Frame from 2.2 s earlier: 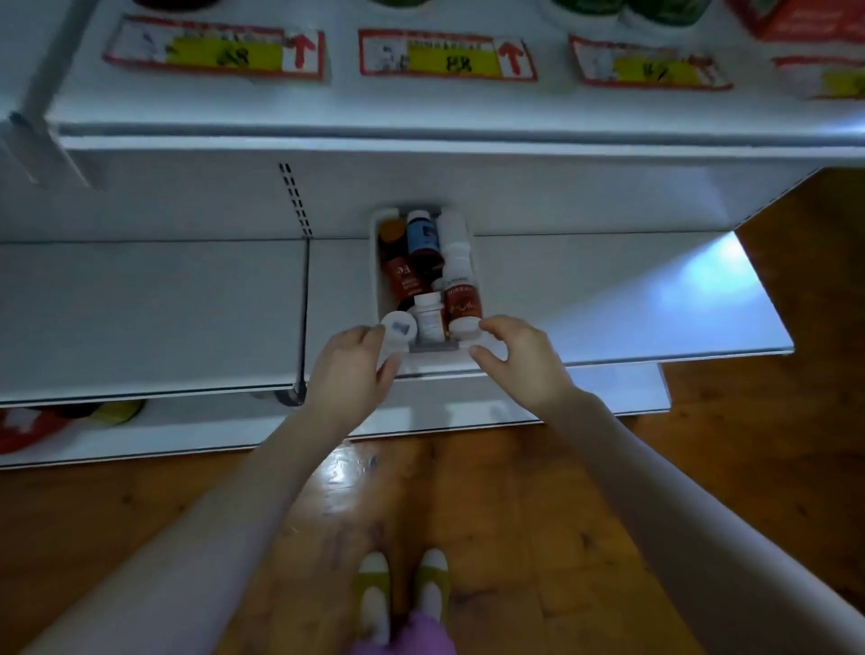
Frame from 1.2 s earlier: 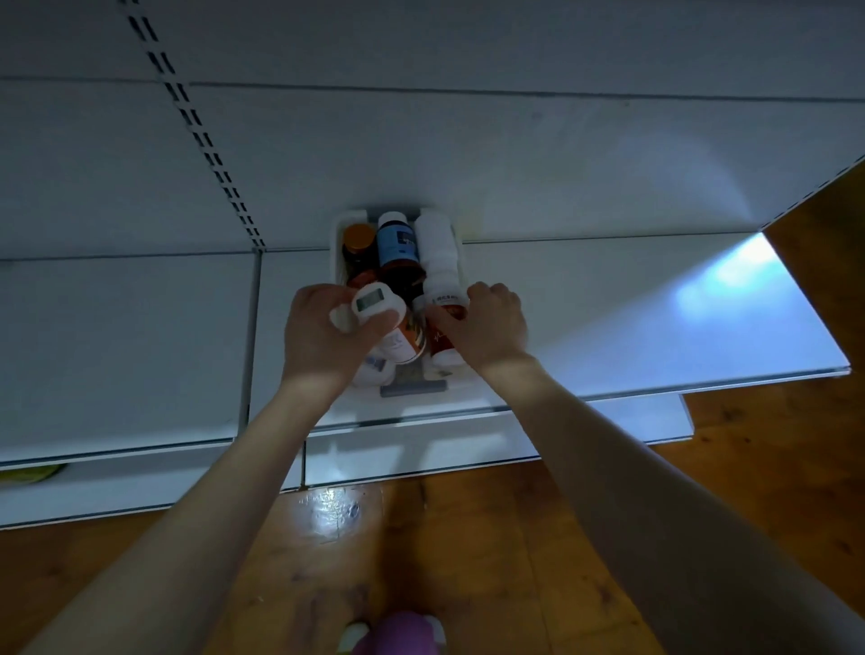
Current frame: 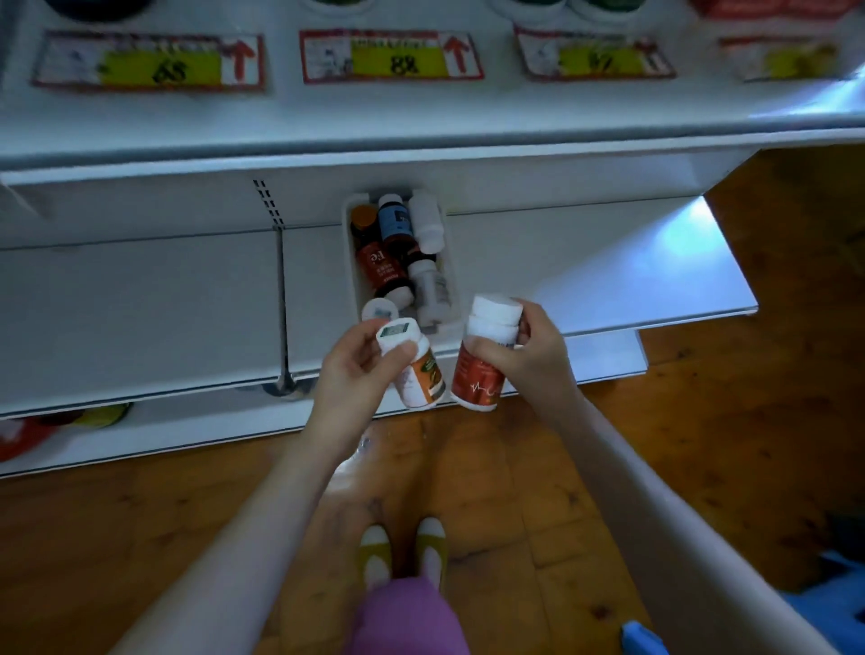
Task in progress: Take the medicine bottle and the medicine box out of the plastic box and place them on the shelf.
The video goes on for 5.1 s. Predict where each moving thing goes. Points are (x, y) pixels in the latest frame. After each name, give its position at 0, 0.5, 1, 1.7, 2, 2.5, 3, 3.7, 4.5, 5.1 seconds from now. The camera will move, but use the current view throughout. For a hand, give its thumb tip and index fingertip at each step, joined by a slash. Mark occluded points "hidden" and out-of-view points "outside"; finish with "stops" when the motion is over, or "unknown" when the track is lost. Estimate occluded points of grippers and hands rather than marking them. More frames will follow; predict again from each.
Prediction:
white bottle with orange and green label: (412, 363) (536, 379) outside outside outside outside outside hidden outside outside
white bottle with red label: (485, 352) (760, 364) outside outside outside outside outside stops
left hand: (409, 345)/(402, 323) (517, 284)/(542, 243) outside unknown
right hand: (466, 341)/(492, 302) (766, 310)/(844, 217) unknown

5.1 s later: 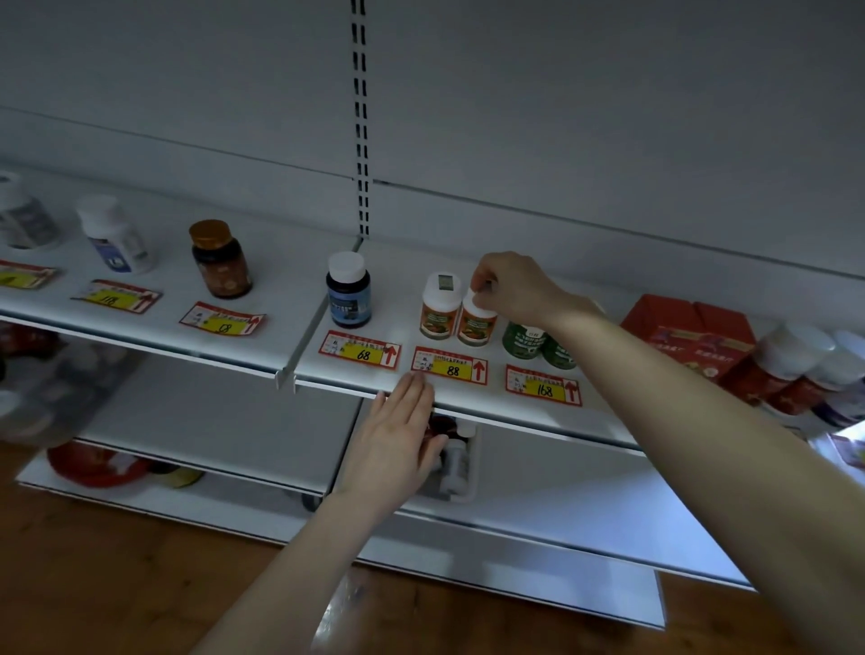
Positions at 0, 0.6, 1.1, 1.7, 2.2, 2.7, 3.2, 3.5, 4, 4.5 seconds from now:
white jar with QR-code lid: (415, 472) (415, 472) (415, 472) (415, 472) (417, 466) (419, 460) (419, 469) (421, 509) (405, 577) (356, 539)
white bottle with blue label: hidden hidden (462, 417) (462, 417) (462, 417) (462, 417) (463, 419) (463, 461) (455, 530) (407, 477)
left hand: (442, 433)/(425, 394) (441, 450)/(435, 418) (343, 541)/(339, 517) (413, 479)/(398, 462) (429, 474)/(408, 454) (423, 464)/(413, 448) (425, 477)/(415, 457) (430, 518)/(421, 509) (416, 584)/(411, 536) (360, 529)/(346, 458)
right hand: (478, 292)/(472, 283) (491, 281)/(488, 271) (427, 452)/(430, 442) (451, 498)/(455, 490) (465, 480)/(470, 474) (449, 426)/(476, 418) (466, 425)/(482, 424) (466, 472)/(485, 461) (476, 516)/(492, 497) (447, 445)/(441, 434)

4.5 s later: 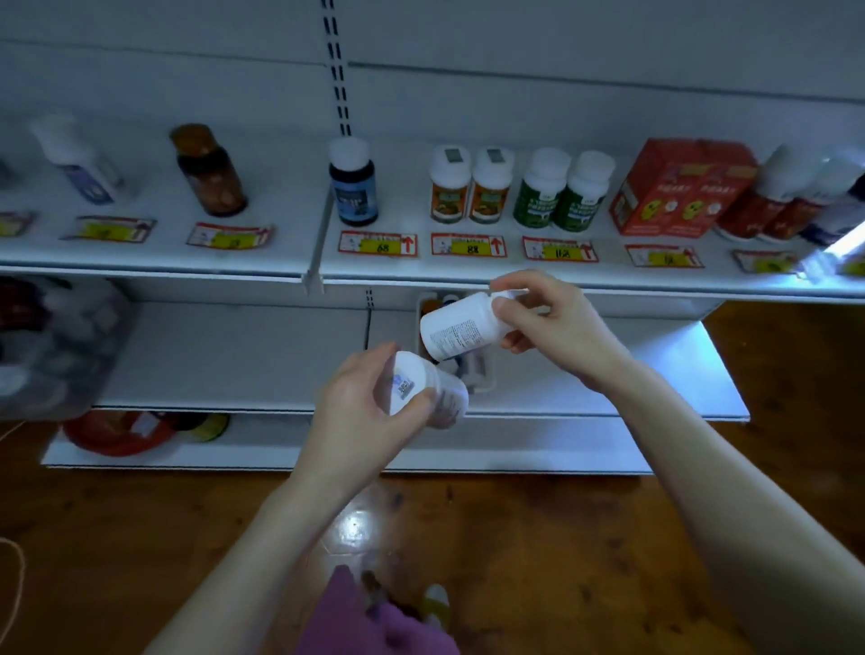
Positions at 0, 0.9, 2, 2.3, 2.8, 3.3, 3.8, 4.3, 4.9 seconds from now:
white jar with QR-code lid: (427, 392) (70, 365) outside outside outside outside outside outside outside
white bottle with blue label: (468, 324) (218, 238) (106, 162) (114, 165) (120, 148) stops
left hand: (430, 381)/(400, 328) (95, 356)/(100, 325) outside outside outside outside outside outside outside
right hand: (493, 299)/(487, 287) (236, 184)/(242, 178) (91, 135)/(105, 106) (98, 139)/(109, 107) outside outside outside outside outside

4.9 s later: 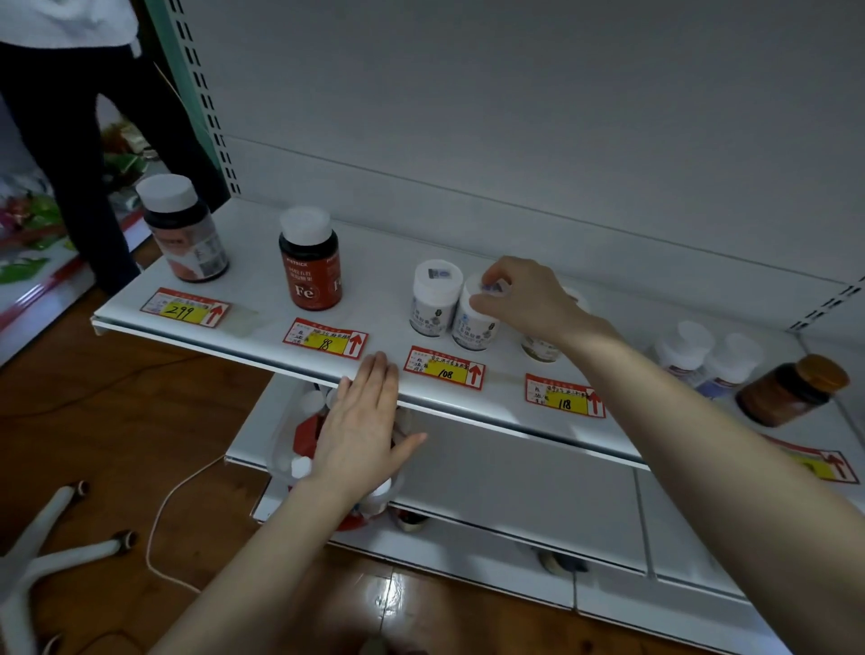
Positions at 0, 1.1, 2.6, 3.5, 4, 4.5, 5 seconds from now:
dark bottle with light blue label: (848, 526) (848, 526) (848, 526) (770, 489) (801, 505) (845, 562) (842, 555)
left hand: (418, 447)/(385, 381) (554, 608)/(547, 528) outside/(854, 616) (774, 565)/(726, 521) (760, 546)/(738, 508) (739, 485)/(722, 460) (733, 482)/(717, 460)
right hand: (472, 293)/(479, 279) (724, 487)/(728, 469) outside (757, 487)/(769, 474) (786, 513)/(796, 505) (824, 573)/(833, 555) (823, 566)/(830, 546)

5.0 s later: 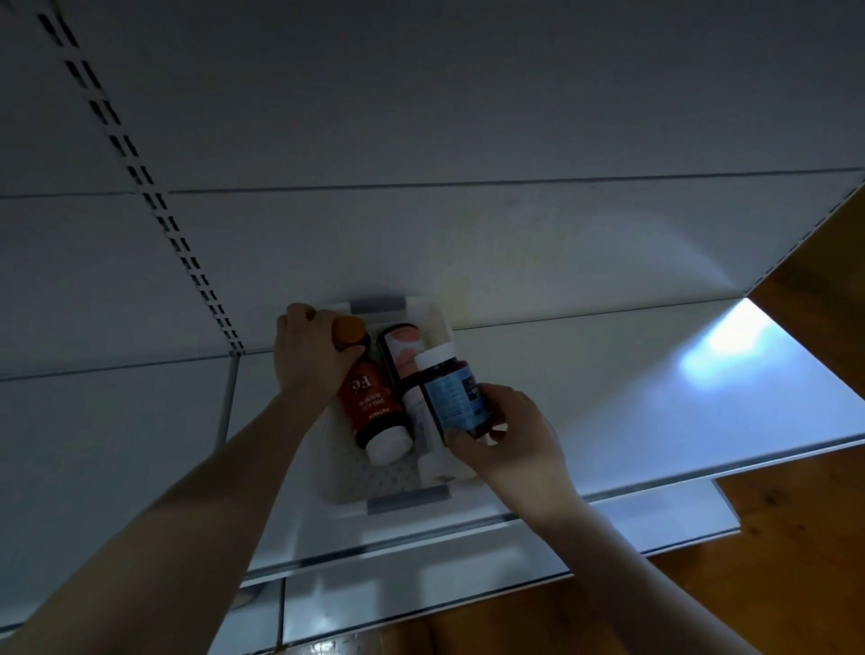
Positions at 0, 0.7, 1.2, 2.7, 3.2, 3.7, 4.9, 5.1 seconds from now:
dark bottle with light blue label: (453, 394) (424, 532) hidden hidden hidden hidden hidden hidden
amber bottle with orange cap: (350, 339) (283, 588) hidden hidden hidden hidden hidden hidden
left hand: (360, 346)/(331, 321) (310, 516)/(265, 460) unknown
right hand: (448, 428)/(461, 386) (412, 642)/(439, 539) unknown

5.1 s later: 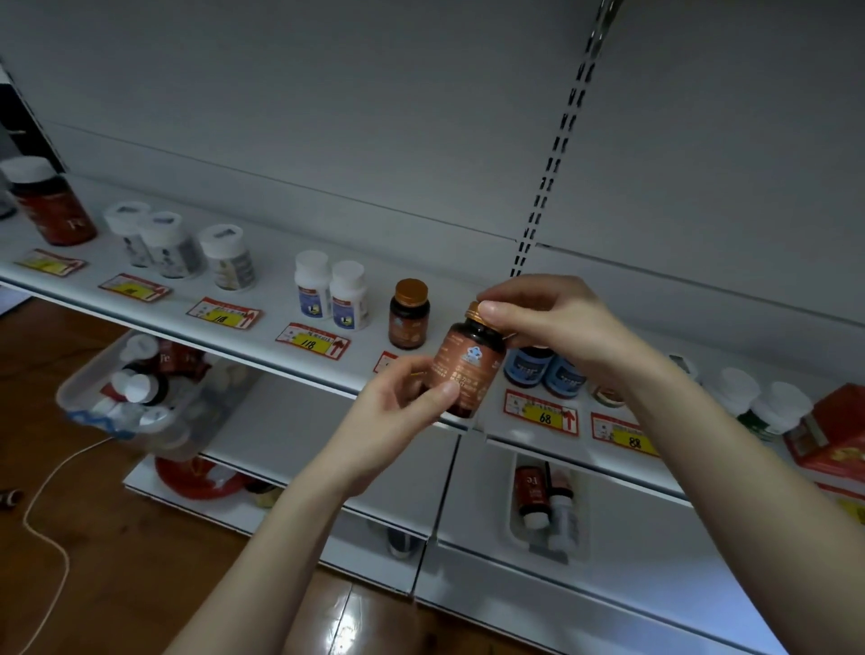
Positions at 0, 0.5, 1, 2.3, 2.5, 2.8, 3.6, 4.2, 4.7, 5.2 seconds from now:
amber bottle with orange cap: (468, 359) (453, 321) (448, 322) (461, 346) hidden hidden hidden hidden hidden hidden
dark bottle with red Fe label: (531, 494) (531, 494) (531, 494) (531, 494) (531, 494) (531, 494) (550, 513) (628, 534) (629, 537) (589, 610)
white jar with gray printed label: (564, 523) (564, 523) (564, 523) (564, 523) (564, 523) (564, 523) (564, 523) (566, 527) (564, 516) (511, 595)
left hand: (466, 388)/(454, 362) (398, 415)/(369, 383) (401, 408)/(370, 384) (580, 642)/(547, 606) (543, 587)/(527, 553) (519, 546)/(509, 516) (517, 546)/(502, 533) (580, 540)/(558, 521) (577, 524)/(558, 497) (530, 603)/(500, 560)
right hand: (476, 306)/(471, 297) (444, 299)/(452, 283) (439, 304)/(445, 292) (630, 544)/(625, 524) (589, 535)/(592, 518) (535, 512)/(553, 501) (561, 510)/(574, 499) (642, 540)/(658, 527) (646, 547)/(661, 533) (606, 596)/(607, 559)

